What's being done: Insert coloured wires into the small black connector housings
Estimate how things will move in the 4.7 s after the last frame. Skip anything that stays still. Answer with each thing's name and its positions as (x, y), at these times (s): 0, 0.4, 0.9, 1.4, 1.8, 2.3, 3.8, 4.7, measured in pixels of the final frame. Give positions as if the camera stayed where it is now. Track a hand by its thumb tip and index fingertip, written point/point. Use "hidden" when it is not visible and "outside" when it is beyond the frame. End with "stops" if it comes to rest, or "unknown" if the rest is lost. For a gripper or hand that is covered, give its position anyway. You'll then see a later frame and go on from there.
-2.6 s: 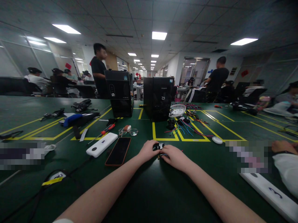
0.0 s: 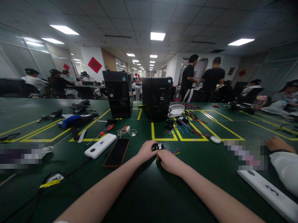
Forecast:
black connector housing with coloured wires: (158, 147) (158, 147) (159, 149) (179, 144) (209, 140) stops
right hand: (163, 161)/(158, 160) (159, 158)/(156, 159) (158, 153)/(157, 146) (176, 145)/(181, 145) (204, 141)/(210, 142) (210, 139)/(209, 138) (212, 138)/(211, 136) (213, 138)/(210, 137)

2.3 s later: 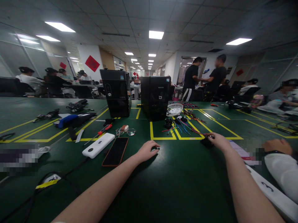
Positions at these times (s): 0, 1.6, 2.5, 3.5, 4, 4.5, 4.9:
right hand: (208, 137)/(207, 136) (210, 136)/(209, 134) (211, 136)/(208, 135) (214, 136)/(213, 136) (216, 138)/(214, 134) (212, 139)/(210, 138) (212, 140)/(208, 139)

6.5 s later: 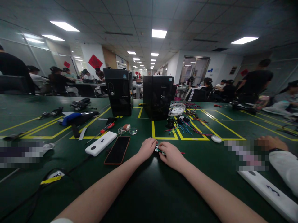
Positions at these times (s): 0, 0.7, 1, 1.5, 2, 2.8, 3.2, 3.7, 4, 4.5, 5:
left hand: (155, 142)/(157, 144) (156, 142)/(159, 142) (156, 142)/(159, 142) (155, 142)/(159, 142) (155, 140)/(159, 141) (161, 152)/(161, 145) (161, 151)/(161, 145) (159, 148)/(159, 142) stops
right hand: (160, 153)/(158, 151) (161, 153)/(158, 150) (161, 152)/(157, 149) (159, 154)/(157, 149) (163, 150)/(161, 148) (163, 148)/(161, 148) (165, 145)/(163, 145) (163, 150)/(162, 149) (168, 146)/(166, 144) stops

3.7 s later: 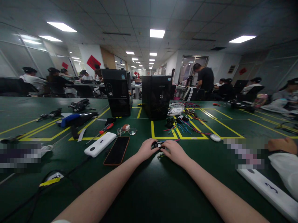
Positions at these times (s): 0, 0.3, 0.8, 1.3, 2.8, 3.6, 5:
black connector housing with coloured wires: (159, 145) (162, 147) (162, 146) (162, 146) (163, 148) (158, 144) (204, 139)
right hand: (162, 150)/(161, 149) (167, 146)/(165, 144) (166, 145)/(166, 146) (165, 144)/(166, 146) (165, 139)/(164, 140) (165, 157)/(163, 157) (203, 141)/(207, 141)

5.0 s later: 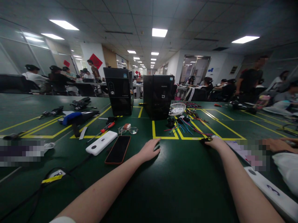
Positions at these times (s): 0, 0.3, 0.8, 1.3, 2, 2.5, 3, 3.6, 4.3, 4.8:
left hand: (160, 150)/(161, 139) (160, 150)/(162, 141) (160, 150)/(163, 144) stops
right hand: (204, 142)/(208, 142) (210, 137)/(215, 136) (211, 135)/(211, 136) (210, 137)/(210, 136) (209, 138)/(208, 137) (215, 135)/(214, 138) (219, 135)/(218, 135) (215, 135)/(212, 134) (213, 138)/(209, 136) (216, 138)/(216, 134)

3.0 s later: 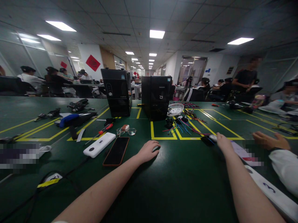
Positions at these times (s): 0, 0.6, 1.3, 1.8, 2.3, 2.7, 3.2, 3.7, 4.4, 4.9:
black connector housing with coloured wires: (207, 139) (207, 139) (206, 139) (206, 139) (207, 139) (207, 140) (207, 140) (192, 140) (164, 151) (164, 150)
right hand: (217, 134)/(215, 134) (212, 134)/(210, 134) (210, 137)/(207, 135) (214, 137)/(213, 133) (216, 143)/(216, 142) (212, 137)/(211, 137) (212, 138)/(209, 138) (197, 138)/(194, 139) (168, 147)/(164, 149) (168, 147)/(164, 148)

